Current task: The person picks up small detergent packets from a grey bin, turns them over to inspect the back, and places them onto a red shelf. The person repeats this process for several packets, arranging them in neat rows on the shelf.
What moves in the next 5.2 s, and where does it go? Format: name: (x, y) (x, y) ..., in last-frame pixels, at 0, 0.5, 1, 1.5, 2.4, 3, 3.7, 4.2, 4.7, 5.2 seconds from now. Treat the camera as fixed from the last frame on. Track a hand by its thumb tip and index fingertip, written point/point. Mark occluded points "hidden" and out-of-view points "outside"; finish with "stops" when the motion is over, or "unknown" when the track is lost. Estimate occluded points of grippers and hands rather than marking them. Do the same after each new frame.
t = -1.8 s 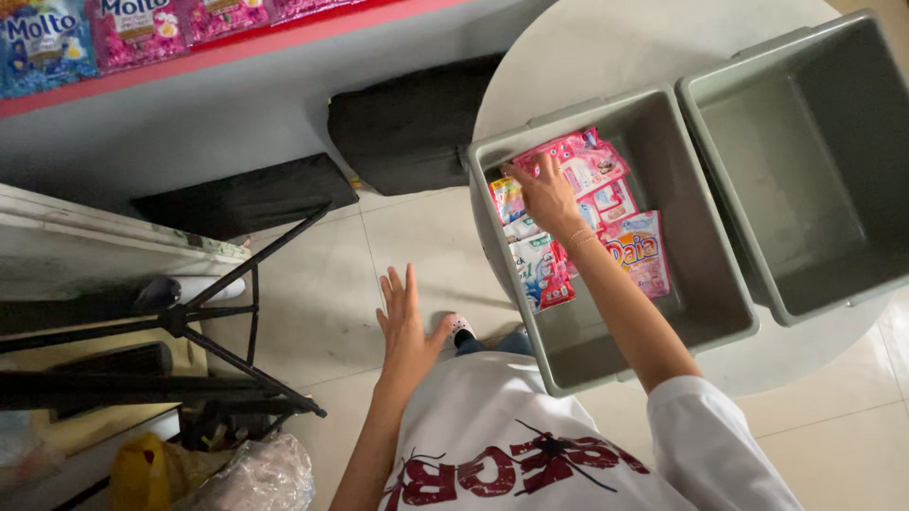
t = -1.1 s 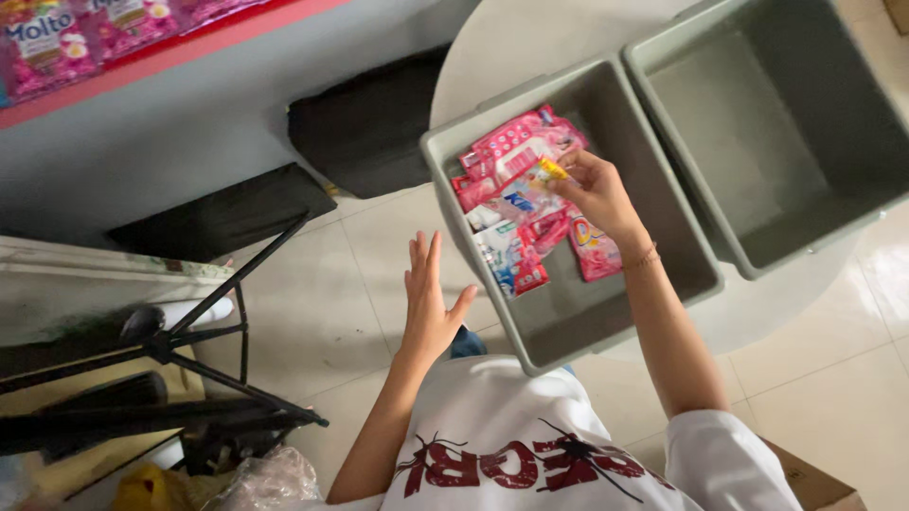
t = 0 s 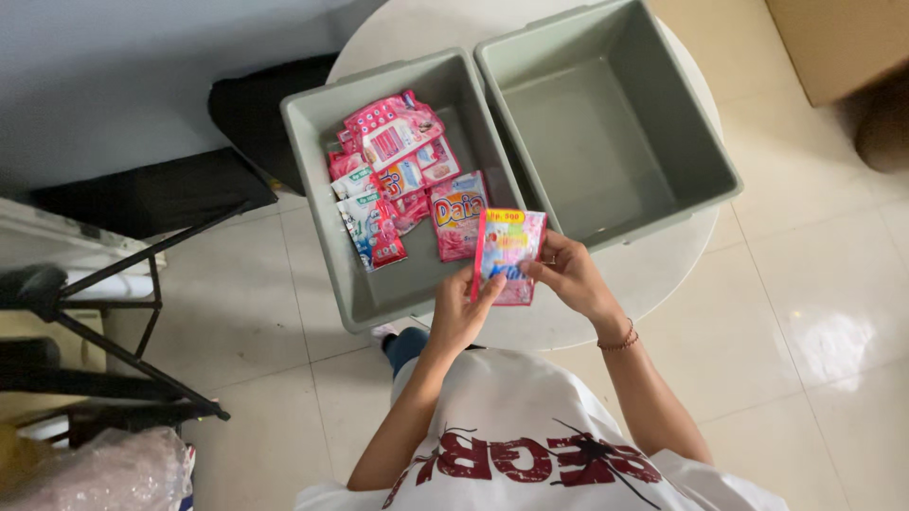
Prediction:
pink So Klin detergent packet: (508, 257) (519, 296) (503, 340) (465, 386) (441, 353) (462, 331) (427, 315) (296, 289) (205, 293) (178, 292)
left hand: (503, 275)/(504, 273) (510, 305)/(509, 298) (493, 336)/(492, 326) (461, 417)/(457, 422) (430, 378)/(436, 368) (451, 334)/(453, 325) (406, 308)/(410, 309) (289, 314)/(299, 319) (189, 320)/(206, 313) (154, 299)/(178, 294)
right hand: (522, 266)/(516, 244) (526, 285)/(517, 284) (511, 316)/(499, 323) (478, 362)/(473, 373) (449, 351)/(444, 352) (468, 311)/(461, 315) (430, 280)/(427, 290) (314, 269)/(313, 270) (228, 294)/(229, 281) (193, 305)/(195, 283)

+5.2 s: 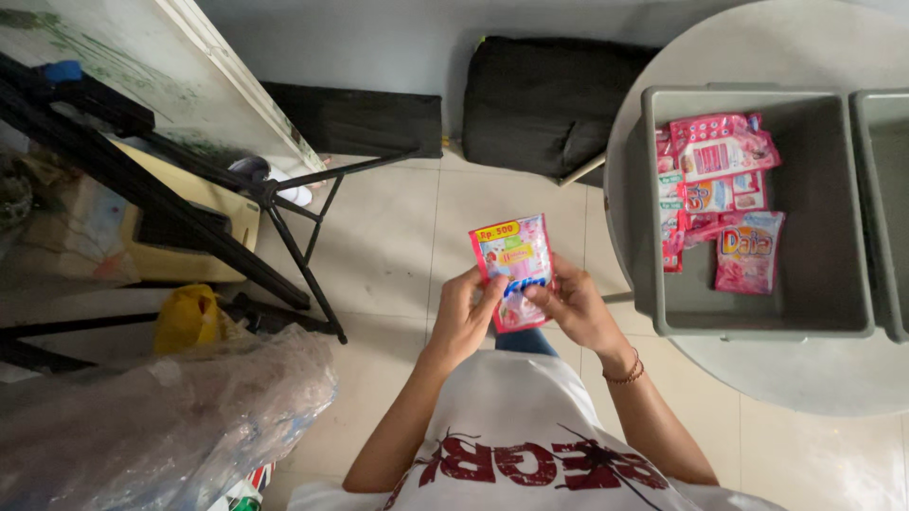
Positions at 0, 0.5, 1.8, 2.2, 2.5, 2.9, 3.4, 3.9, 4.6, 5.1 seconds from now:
pink So Klin detergent packet: (514, 274) (541, 242) (496, 1) outside outside outside outside outside outside outside
left hand: (506, 277)/(510, 275) (534, 235)/(537, 236) (481, 25)/outside outside outside outside outside outside outside outside
right hand: (527, 291)/(520, 268) (550, 231)/(543, 226) (527, 14)/outside outside outside outside outside outside outside outside

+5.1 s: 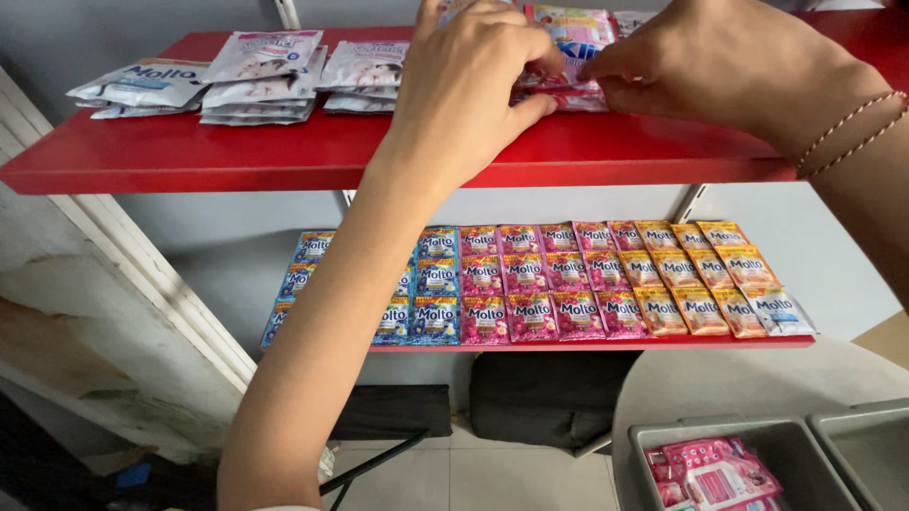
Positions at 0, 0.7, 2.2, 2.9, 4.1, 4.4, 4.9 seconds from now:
pink So Klin detergent packet: (571, 45) (569, 49) (575, 48) (568, 51) (585, 59) stops
left hand: (552, 100)/(546, 73) (549, 101)/(545, 70) (555, 86)/(547, 56) (503, 20)/(513, 17) (524, 76)/outside (549, 303)/(518, 189) (526, 420)/(465, 354)
right hand: (605, 88)/(599, 68) (637, 78)/(592, 71) (620, 94)/(596, 49) (591, 53)/(567, 24) (648, 65)/outside (641, 224)/(646, 154) (579, 415)/(612, 355)

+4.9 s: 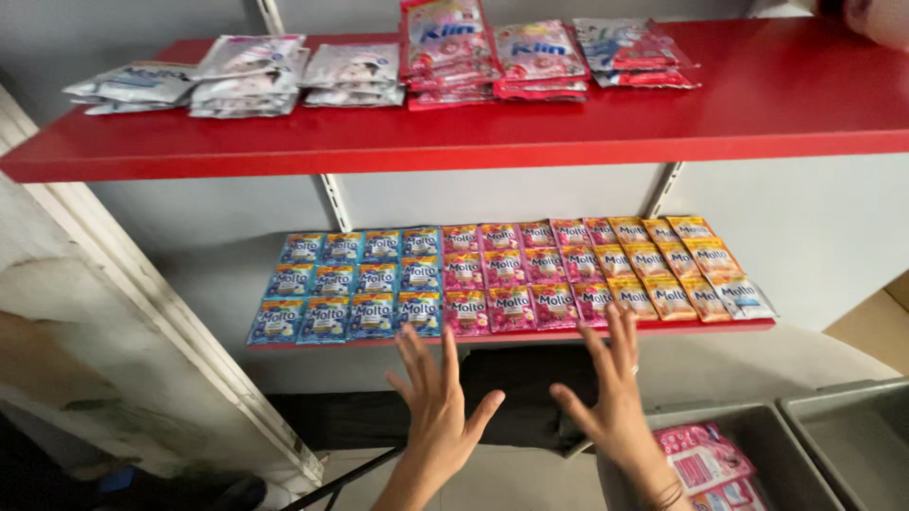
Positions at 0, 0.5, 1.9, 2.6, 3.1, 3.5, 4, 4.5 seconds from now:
left hand: (503, 394)/(443, 330) (573, 510)/(511, 441) outside outside outside outside outside outside/(669, 498)
right hand: (554, 387)/(582, 323) outside/(606, 456) outside outside outside outside outside outside

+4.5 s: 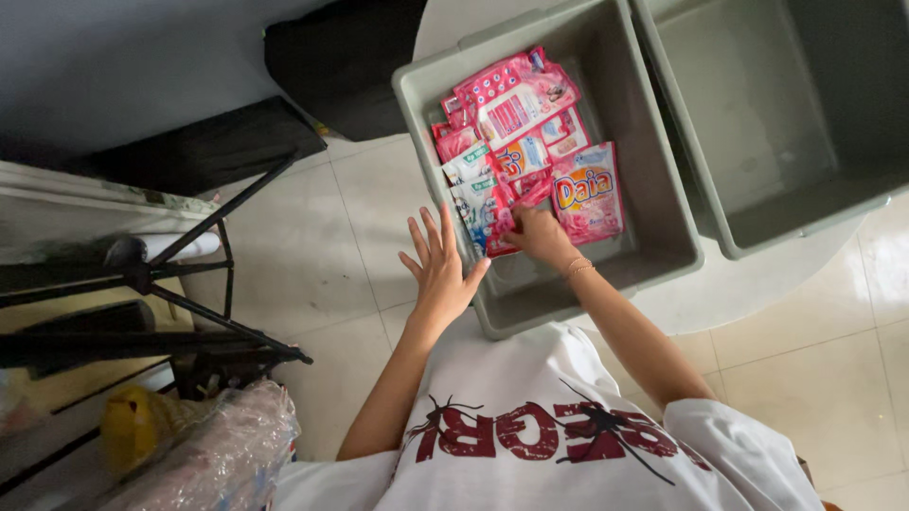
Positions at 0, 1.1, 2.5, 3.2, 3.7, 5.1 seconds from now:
white, blue and red Attack detergent packet: (489, 217) (630, 390) (496, 479) (559, 508) outside (613, 471)
left hand: (490, 261)/(439, 205) (612, 400)/(597, 370) (482, 460)/(484, 432) (546, 457)/(548, 439) (645, 493)/(645, 480) unknown
right hand: (504, 236)/(517, 225) (618, 363)/(608, 351) (514, 429)/(520, 444) outside outside (620, 418)/(609, 409)

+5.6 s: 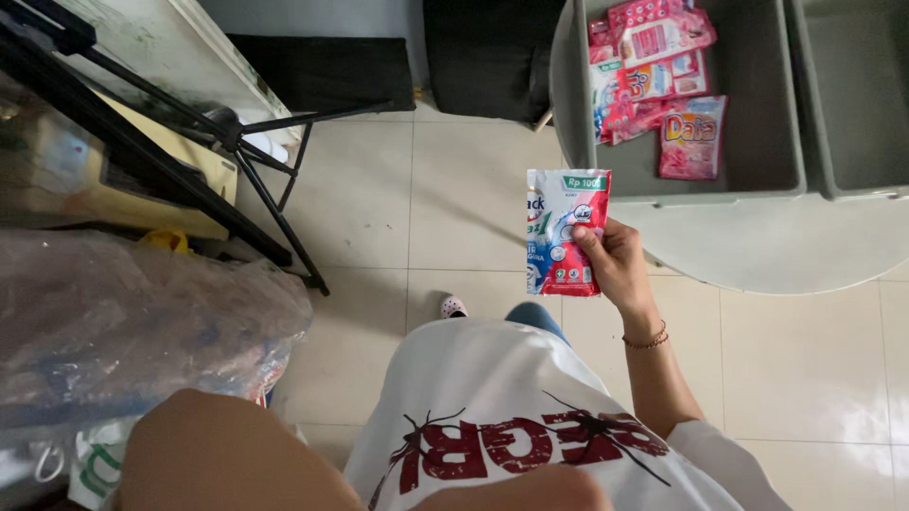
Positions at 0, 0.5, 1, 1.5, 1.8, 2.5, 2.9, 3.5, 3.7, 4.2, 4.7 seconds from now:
white, blue and red Attack detergent packet: (565, 233) (546, 229) (547, 240) (599, 217) (626, 196) (602, 158) (527, 74) outside outside outside hidden
right hand: (578, 230)/(571, 233) (559, 225)/(551, 227) (563, 235)/(548, 245) (607, 229)/(602, 205) (624, 214)/(625, 182) (617, 173)/(625, 134) (542, 92)/(542, 45) outside outside outside unknown

